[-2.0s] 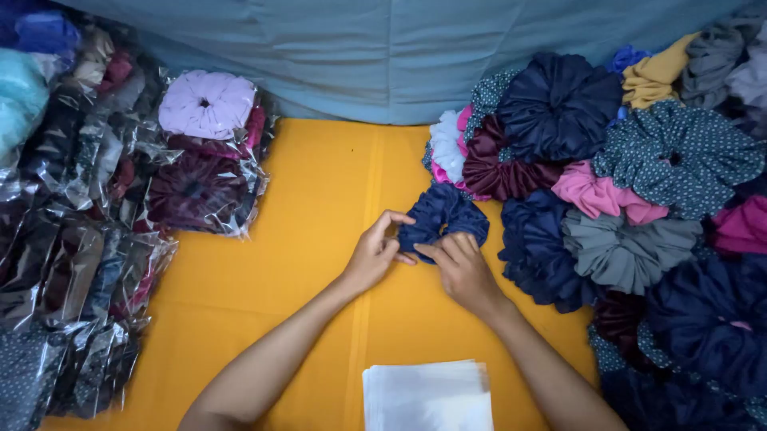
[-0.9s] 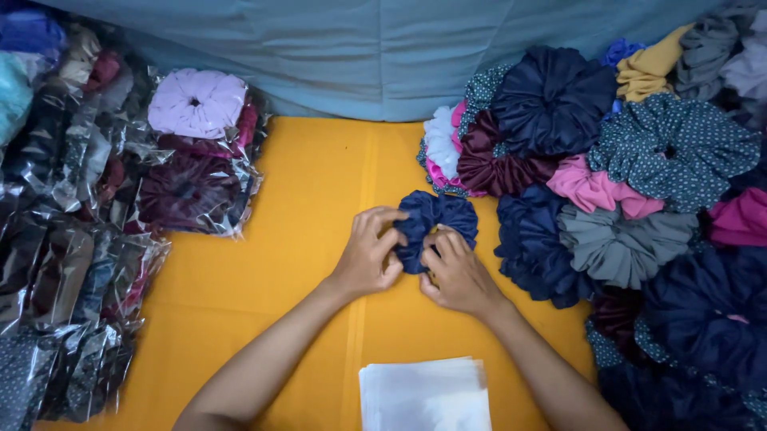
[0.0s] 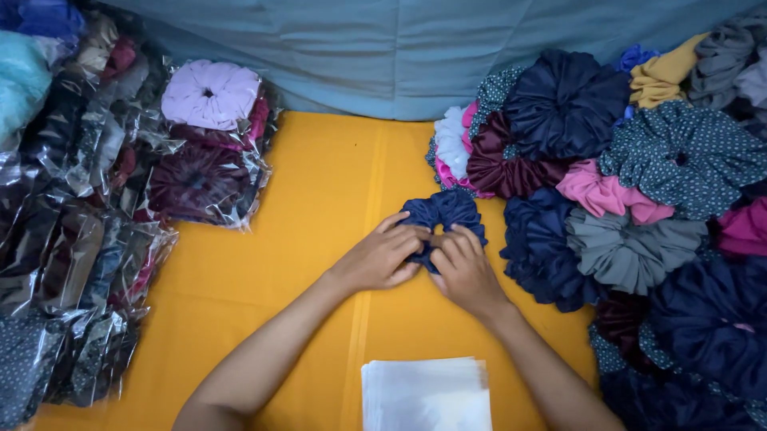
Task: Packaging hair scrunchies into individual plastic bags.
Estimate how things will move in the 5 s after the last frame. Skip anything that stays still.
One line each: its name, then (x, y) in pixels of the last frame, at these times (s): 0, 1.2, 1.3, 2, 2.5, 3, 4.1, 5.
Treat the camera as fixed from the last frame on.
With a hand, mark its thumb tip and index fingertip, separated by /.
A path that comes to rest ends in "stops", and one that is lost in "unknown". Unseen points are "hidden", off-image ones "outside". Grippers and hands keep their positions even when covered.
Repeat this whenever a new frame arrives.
left hand: (421, 263)/(418, 256) (413, 255)/(415, 254) (413, 260)/(423, 244) (423, 268)/(422, 241) (414, 260)/(416, 247) (415, 253)/(411, 246) (416, 255)/(431, 241) (421, 263)/(421, 259)
right hand: (424, 262)/(436, 259) (426, 279)/(429, 274) (420, 280)/(426, 265) (428, 267)/(426, 249) (439, 264)/(429, 262) (435, 263)/(444, 265) (446, 260)/(448, 266) (426, 272)/(439, 260)

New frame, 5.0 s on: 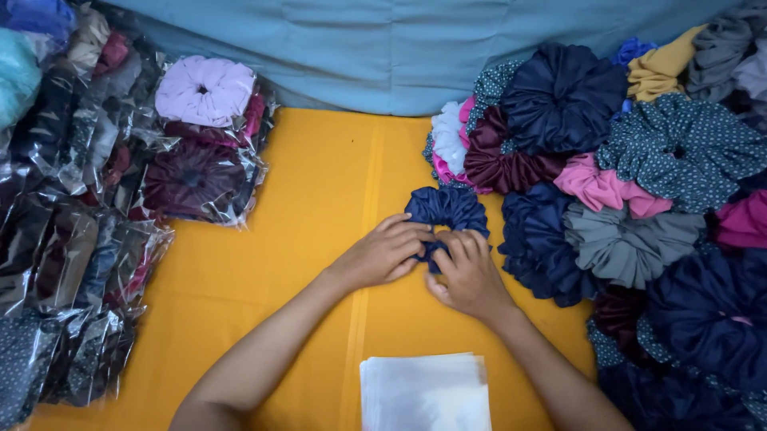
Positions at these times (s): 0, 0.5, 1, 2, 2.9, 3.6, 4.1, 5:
left hand: (420, 260)/(420, 256) (415, 254)/(420, 246) (417, 250)/(418, 246) (419, 251)/(417, 244) (415, 252)/(427, 241) (420, 259)/(418, 245) stops
right hand: (424, 269)/(437, 257) (444, 255)/(443, 260) (438, 260)/(437, 257) (436, 259)/(441, 262) (440, 260)/(444, 262) (444, 258)/(440, 254) (444, 252)/(431, 245) (445, 261)/(432, 243)

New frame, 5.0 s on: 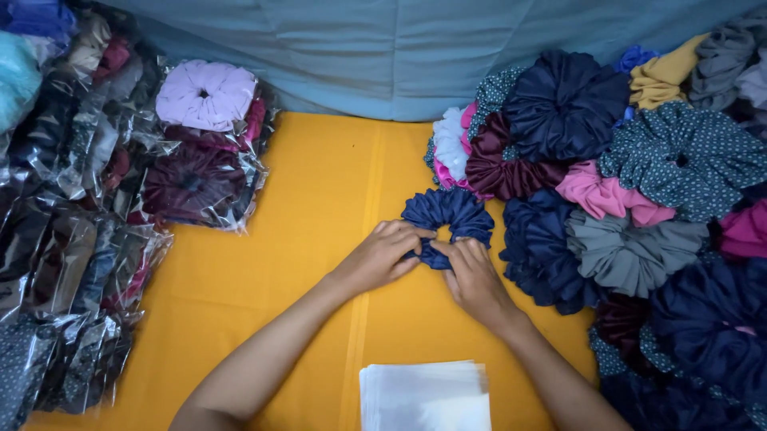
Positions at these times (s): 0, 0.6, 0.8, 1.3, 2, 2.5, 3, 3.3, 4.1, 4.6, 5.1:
left hand: (419, 262)/(417, 255) (420, 271)/(425, 253) (420, 262)/(420, 256) (424, 277)/(426, 259) (422, 278)/(422, 257) (409, 262)/(421, 259) (411, 264)/(414, 254) (408, 260)/(417, 252) (412, 259)/(407, 255) (416, 265)/(414, 255) (418, 259)/(416, 255)
right hand: (445, 265)/(433, 248) (440, 266)/(438, 268) (450, 266)/(452, 271) (427, 278)/(438, 277) (430, 276)/(438, 273) (438, 271)/(433, 271) (440, 273)/(444, 269) (446, 266)/(421, 250) (427, 271)/(421, 259) (441, 264)/(435, 257) (441, 263)/(441, 260)

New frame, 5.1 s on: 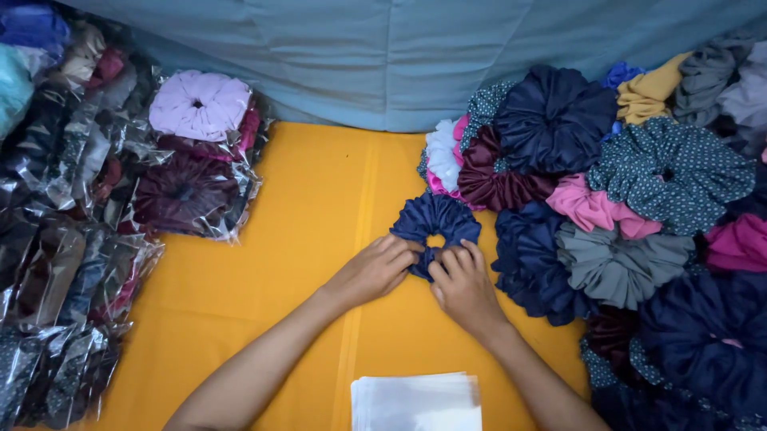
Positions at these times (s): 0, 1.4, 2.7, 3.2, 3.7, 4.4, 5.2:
small navy blue scrunchie: (436, 233) (435, 240) (433, 238) (435, 243) (433, 248) (433, 248) (424, 249)
clear plastic bag: hidden hidden hidden hidden hidden (418, 406) (391, 286)
left hand: (413, 269)/(411, 265) (408, 271)/(411, 267) (406, 267)/(404, 261) (411, 269)/(405, 263) (397, 397)/(392, 364) (395, 378)/(398, 369) (362, 241)/(372, 232)
right hand: (435, 273)/(436, 270) (418, 290)/(420, 279) (416, 285)/(424, 282) (424, 289)/(428, 287) (431, 371)/(440, 376) (437, 373)/(445, 374) (442, 245)/(449, 210)

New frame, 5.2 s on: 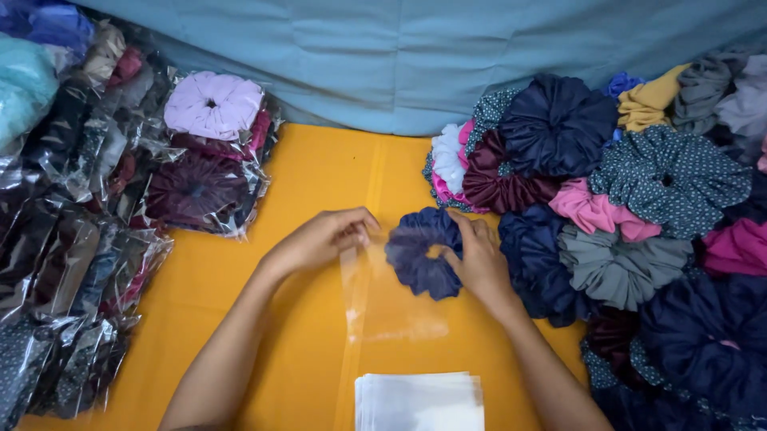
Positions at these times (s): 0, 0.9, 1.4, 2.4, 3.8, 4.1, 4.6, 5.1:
small navy blue scrunchie: (427, 253) (458, 283) (412, 312) (406, 315) (419, 266) (420, 267) (413, 261) (413, 256)
clear plastic bag: (393, 287) (395, 244) (395, 239) (389, 233) (394, 228) (393, 225) (395, 221) (400, 224)
left hand: (366, 243)/(376, 234) (372, 211)/(380, 208) (383, 281)/(384, 269) (384, 266)/(401, 262) (391, 267)/(420, 259) (379, 276)/(416, 257) (392, 266)/(416, 257) (387, 267)/(381, 240)
right hand: (444, 248)/(451, 214) (470, 270)/(473, 231) (416, 291)/(407, 265) (412, 293)/(408, 271) (423, 244)/(445, 219) (434, 255)/(444, 217) (438, 250)/(447, 243) (429, 259)/(441, 222)

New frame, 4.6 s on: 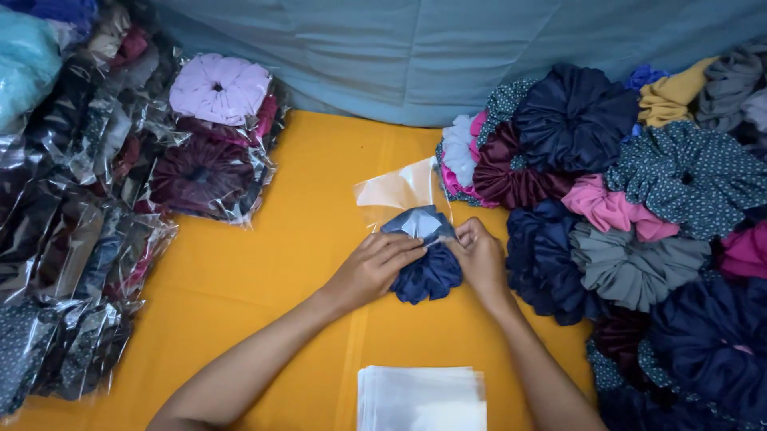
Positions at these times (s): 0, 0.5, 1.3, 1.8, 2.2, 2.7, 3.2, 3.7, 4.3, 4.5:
small navy blue scrunchie: (423, 254) (422, 248) (413, 241) (417, 284) (415, 276) (412, 259) (410, 245) (407, 244) (402, 232) (401, 231)
clear plastic bag: (406, 212) (410, 215) (403, 217) (410, 253) (409, 250) (405, 244) stops
left hand: (403, 258)/(427, 250) (396, 259)/(391, 231) (386, 239)/(391, 228) (397, 278)/(398, 271) (394, 286)/(401, 280) (394, 287)/(404, 273) (411, 335)/(411, 297) (413, 344)/(408, 305) (419, 341)/(413, 308) (420, 339)/(412, 308)
right hand: (448, 243)/(458, 236) (439, 252)/(453, 214) (410, 271)/(401, 244) (405, 320)/(399, 283) (398, 311)/(396, 272) (401, 286)/(395, 246) (396, 285)/(388, 242) (395, 276)/(389, 246) (386, 256)/(377, 222) (383, 252)/(375, 217)

